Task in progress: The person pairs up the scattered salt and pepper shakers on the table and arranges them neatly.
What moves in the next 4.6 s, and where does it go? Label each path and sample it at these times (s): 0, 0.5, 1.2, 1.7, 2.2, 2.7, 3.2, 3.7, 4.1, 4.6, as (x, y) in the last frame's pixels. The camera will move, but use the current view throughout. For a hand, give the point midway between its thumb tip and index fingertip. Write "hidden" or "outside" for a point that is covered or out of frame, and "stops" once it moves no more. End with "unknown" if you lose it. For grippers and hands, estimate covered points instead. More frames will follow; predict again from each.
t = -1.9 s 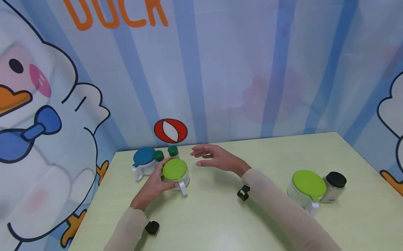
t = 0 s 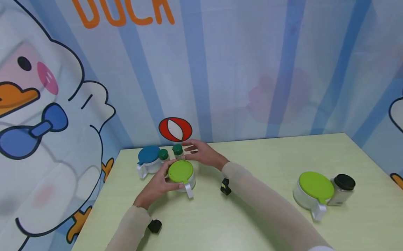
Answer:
small white pot with lime-green lid: (182, 176) (182, 176) (183, 176) (183, 176) (183, 176) (183, 177) (183, 177) (186, 178) (191, 179) (200, 180)
small shaker with dark green cap: (178, 153) (179, 153) (179, 153) (180, 154) (183, 154) (188, 155) (196, 158) (206, 160) (216, 163) (227, 169)
left hand: (183, 167) (183, 168) (183, 168) (184, 168) (185, 168) (185, 169) (185, 169) (187, 170) (193, 170) (201, 171)
right hand: (182, 149) (179, 148) (178, 149) (179, 149) (181, 150) (186, 150) (193, 149) (202, 153) (211, 155) (223, 161)

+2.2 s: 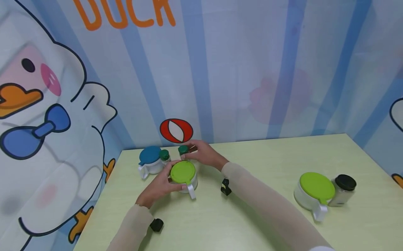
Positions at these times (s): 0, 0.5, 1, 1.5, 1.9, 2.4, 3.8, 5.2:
small white pot with lime-green lid: (184, 176) (184, 177) (184, 177) (187, 179) (192, 179) (201, 180) (220, 183) (237, 186)
small shaker with dark green cap: (184, 154) (189, 155) (197, 158) (207, 160) (216, 163) (228, 169) (256, 179) (273, 185)
left hand: (186, 169) (186, 169) (186, 169) (188, 170) (194, 170) (202, 171) (221, 175) (236, 179)
right hand: (182, 150) (187, 150) (194, 150) (203, 153) (212, 156) (223, 161) (250, 170) (266, 174)

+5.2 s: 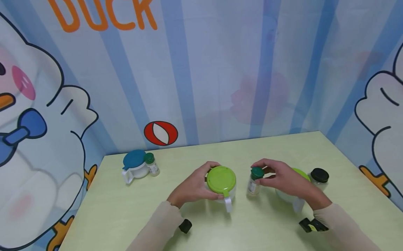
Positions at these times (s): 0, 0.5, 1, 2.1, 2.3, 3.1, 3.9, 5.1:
small white pot with lime-green lid: (222, 185) (225, 185) (230, 188) (239, 190) (241, 190) (245, 191) (250, 193) (253, 189)
small shaker with dark green cap: (255, 181) (258, 183) (261, 184) (267, 184) (267, 185) (268, 184) (271, 185) (271, 183)
left hand: (221, 177) (224, 178) (229, 180) (237, 182) (239, 182) (243, 183) (247, 185) (249, 182)
right hand: (249, 171) (252, 173) (256, 173) (260, 174) (260, 174) (262, 175) stops

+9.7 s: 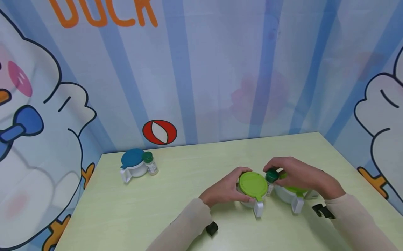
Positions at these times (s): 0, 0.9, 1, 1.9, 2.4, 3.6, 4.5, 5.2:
left hand: (248, 179) (234, 174) (232, 174) (206, 168) (197, 165) (179, 160) (160, 156) (149, 156)
right hand: (263, 174) (260, 173) (259, 173) (243, 161) (231, 158) (208, 156) (194, 157) (178, 159)

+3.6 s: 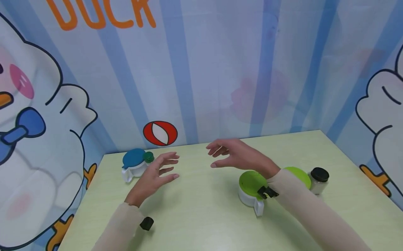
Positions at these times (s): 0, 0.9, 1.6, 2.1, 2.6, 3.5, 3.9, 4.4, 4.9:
white pot with blue lid: (135, 162) (135, 162) (135, 162) (135, 162) (135, 162) (135, 163) (137, 165) (141, 168) (144, 170)
small shaker with dark green cap: (150, 159) (150, 159) (150, 159) (150, 159) (150, 159) (150, 159) (154, 162) (157, 165) (161, 166)
left hand: (180, 160) (161, 156) (150, 156) (143, 155) (137, 154) (139, 153) (139, 156) (143, 160) (146, 161)
right hand: (208, 155) (194, 157) (179, 159) (172, 160) (166, 158) (160, 157) (157, 156) (157, 158) (159, 159)

